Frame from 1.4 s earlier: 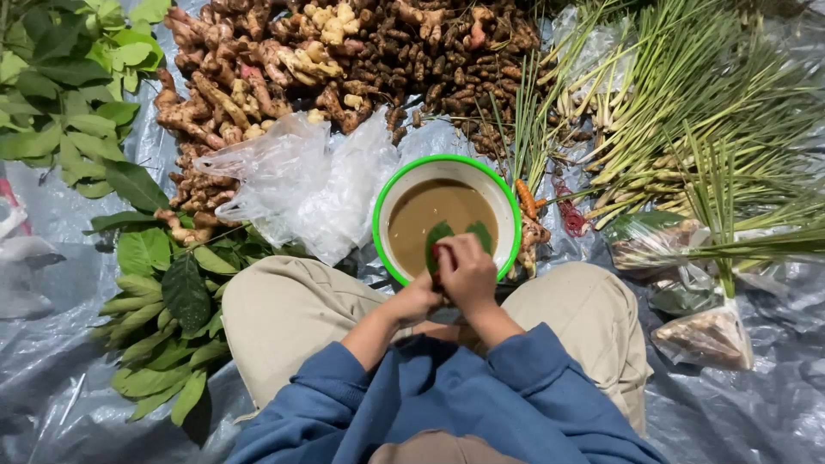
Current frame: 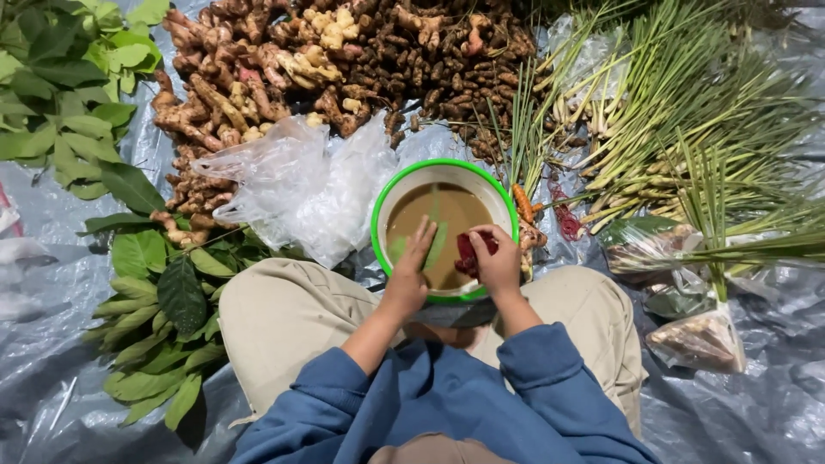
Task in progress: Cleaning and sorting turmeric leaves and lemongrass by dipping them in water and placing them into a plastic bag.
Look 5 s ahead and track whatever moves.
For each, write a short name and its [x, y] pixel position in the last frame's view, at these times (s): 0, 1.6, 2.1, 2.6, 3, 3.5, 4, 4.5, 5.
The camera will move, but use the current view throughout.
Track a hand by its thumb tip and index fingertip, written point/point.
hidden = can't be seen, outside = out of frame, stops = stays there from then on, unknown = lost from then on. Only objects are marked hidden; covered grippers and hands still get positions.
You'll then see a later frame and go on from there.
sprig of green leaves: [425, 244] [446, 239] [454, 252] [454, 255] [453, 289] [467, 268] [460, 291] [449, 279] [458, 306]
dark red cloth: [472, 253] [456, 266] [425, 262] [429, 262] [432, 262] [436, 263] [465, 245] [472, 255] [475, 253]
left hand: [418, 271]/[437, 222] [435, 279]/[416, 231] [437, 295]/[444, 281] [437, 287]/[437, 278] [445, 298]/[448, 237] [436, 296]/[433, 250] [436, 308]/[456, 267] [429, 291]/[409, 224] [439, 309]/[462, 289]
right hand: [472, 236]/[469, 233] [452, 265]/[453, 250] [430, 269]/[421, 265] [431, 272]/[419, 268] [465, 262]/[450, 255] [447, 267]/[436, 263] [475, 246]/[465, 242] [481, 256]/[474, 257] [454, 258]/[449, 263]

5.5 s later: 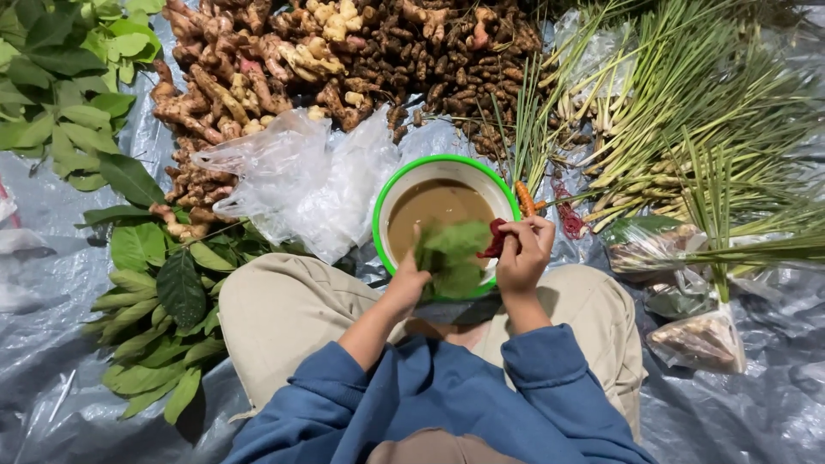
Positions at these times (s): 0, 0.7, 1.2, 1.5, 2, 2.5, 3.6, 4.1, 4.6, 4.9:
sprig of green leaves: [454, 256] [451, 255] [443, 259] [413, 235] [415, 236] [407, 230] [398, 220] [431, 219] [572, 190] [544, 213]
dark red cloth: [495, 238] [492, 238] [479, 230] [470, 246] [460, 254] [436, 267] [425, 305] stops
left hand: [427, 280]/[424, 233] [437, 278]/[436, 261] [434, 274]/[423, 279] [416, 245]/[410, 253] [421, 242]/[422, 236] [412, 252]/[409, 222] [398, 240]/[398, 237] [421, 249]/[437, 238] [417, 255]/[408, 213] [401, 240]/[395, 211]
right hand: [508, 234]/[493, 231] [501, 233]/[488, 230] [482, 234]/[473, 231] [480, 252]/[467, 249] [467, 246]/[455, 244] [439, 264]/[432, 260] [431, 279]/[429, 258] [448, 261]/[463, 230] [572, 223]/[595, 212] [545, 249]/[547, 240]

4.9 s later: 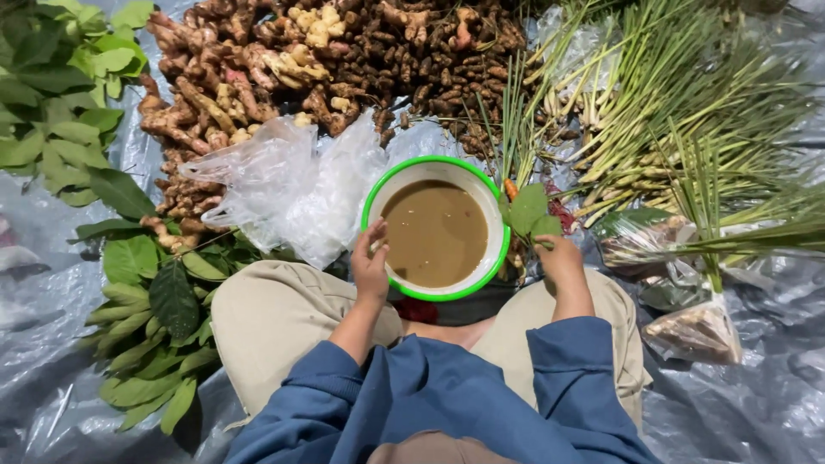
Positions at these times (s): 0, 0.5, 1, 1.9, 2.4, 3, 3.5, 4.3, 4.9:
clear plastic bag: [255, 173] [255, 173] [268, 144] [472, 232] [428, 256] [393, 236] [420, 240] [448, 275] [451, 266]
left hand: [387, 247]/[379, 218] [312, 192]/[316, 172] [338, 186]/[319, 156] [402, 274]/[411, 261] [417, 248]/[405, 256] [437, 261]/[427, 266] [418, 252]/[411, 245] [394, 272]/[408, 250] [397, 277]/[410, 260]
right hand: [533, 249]/[535, 240] [541, 229]/[545, 219] [533, 229]/[539, 217] [500, 251]/[510, 232] [477, 251]/[471, 233] [418, 280]/[444, 233] [470, 247]/[457, 236] [483, 267]/[477, 239] [513, 229]/[493, 233]

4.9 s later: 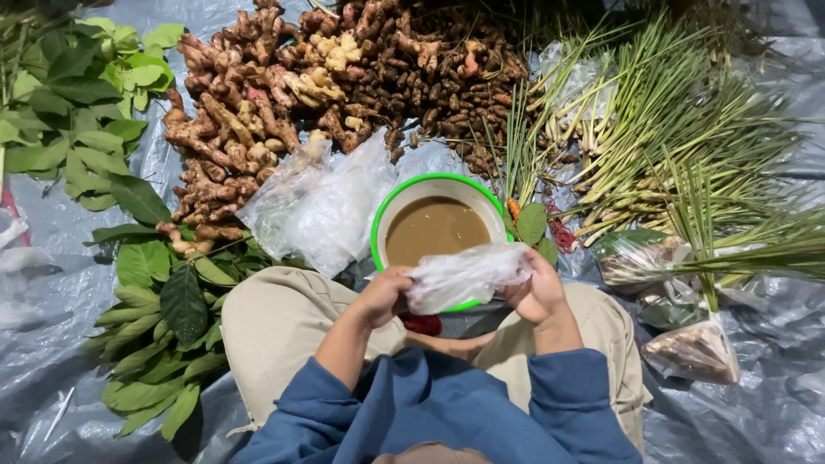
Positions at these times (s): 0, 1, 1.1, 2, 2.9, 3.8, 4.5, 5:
clear plastic bag: [467, 277] [449, 253] [449, 254] [361, 200] [362, 191] [443, 289] [438, 273] [446, 274]
green-rimmed bowl: [442, 242] [442, 242] [442, 242] [449, 246] [448, 196] [429, 184] stops
left hand: [410, 287]/[423, 272] [406, 267]/[393, 240] [391, 267]/[405, 248] [334, 243]/[320, 233] [337, 241]/[323, 230] [405, 282]/[430, 277] [411, 291]/[411, 250] [413, 293]/[412, 251]
right hand: [526, 245]/[506, 248] [492, 261]/[491, 240] [499, 255]/[497, 242] [467, 299]/[470, 306] [464, 244]/[460, 254] [503, 242]/[498, 244] [453, 301]/[454, 263] [522, 254]/[544, 226]

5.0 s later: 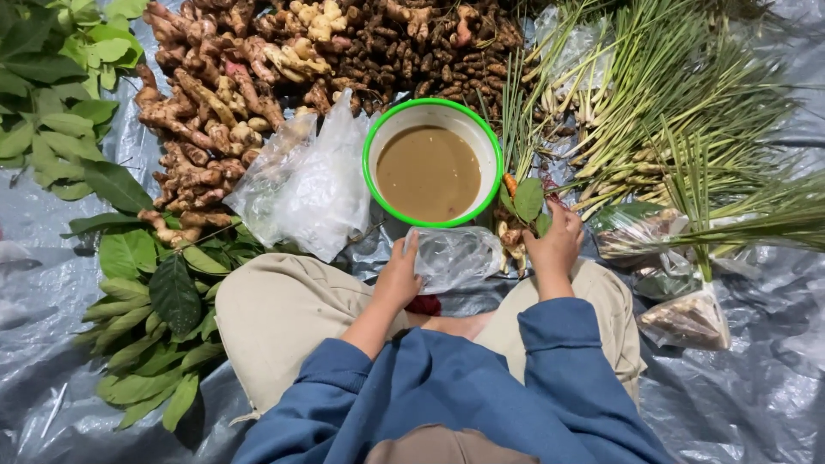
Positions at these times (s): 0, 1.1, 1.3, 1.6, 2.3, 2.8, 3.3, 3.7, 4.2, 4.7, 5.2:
sprig of green leaves: [531, 205] [445, 226] [455, 223] [443, 231] [441, 236] [435, 243] [478, 226] [455, 239] [444, 259] [450, 274] [452, 265]
clear plastic bag: [455, 258] [448, 284] [448, 284] [448, 284] [448, 284] [448, 284] [444, 270] [448, 275] [454, 264] [467, 264] [451, 253]
left hand: [415, 277]/[413, 234] [432, 258]/[429, 250] [427, 255]/[426, 250] [427, 256]/[426, 252] [430, 258]/[430, 263] [434, 261]/[421, 265] [430, 273]/[434, 241] [429, 275]/[431, 241] [435, 278]/[425, 227] [441, 285]/[444, 237] [389, 246]/[388, 221]
right hand: [525, 233]/[547, 204] [448, 260]/[462, 247] [475, 228]/[475, 236] [478, 233]/[478, 225] [462, 251]/[464, 247] [449, 260]/[451, 247] [470, 245]/[478, 227] [457, 255]/[458, 241] [455, 275]/[449, 258] [469, 268]/[468, 268] [452, 273]/[455, 266]

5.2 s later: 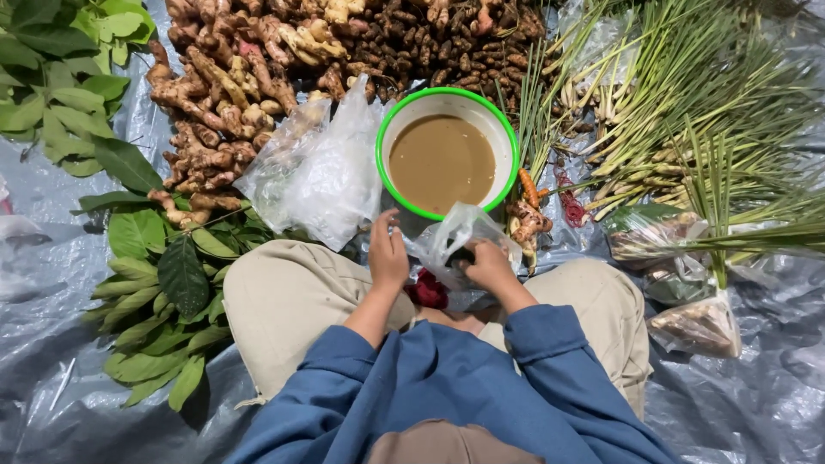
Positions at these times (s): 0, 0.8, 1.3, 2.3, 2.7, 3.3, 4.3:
clear plastic bag: [464, 245] [467, 263] [473, 258] [462, 261] [477, 257] [474, 257] [464, 267]
pinkish ginger root piece: [530, 219] [530, 219] [530, 219] [530, 219] [530, 219] [523, 222] [457, 246]
left hand: [400, 235]/[400, 209] [413, 243]/[411, 240] [439, 272]/[430, 227] [425, 258]/[430, 231] [430, 256]/[426, 233] [430, 258]/[438, 246] [427, 245]/[429, 237]
right hand: [461, 264]/[464, 258] [467, 274]/[471, 270] [461, 254]/[469, 246] [490, 242]/[480, 243] [540, 228]/[524, 210] [514, 231]/[513, 220] [463, 263]/[465, 251]

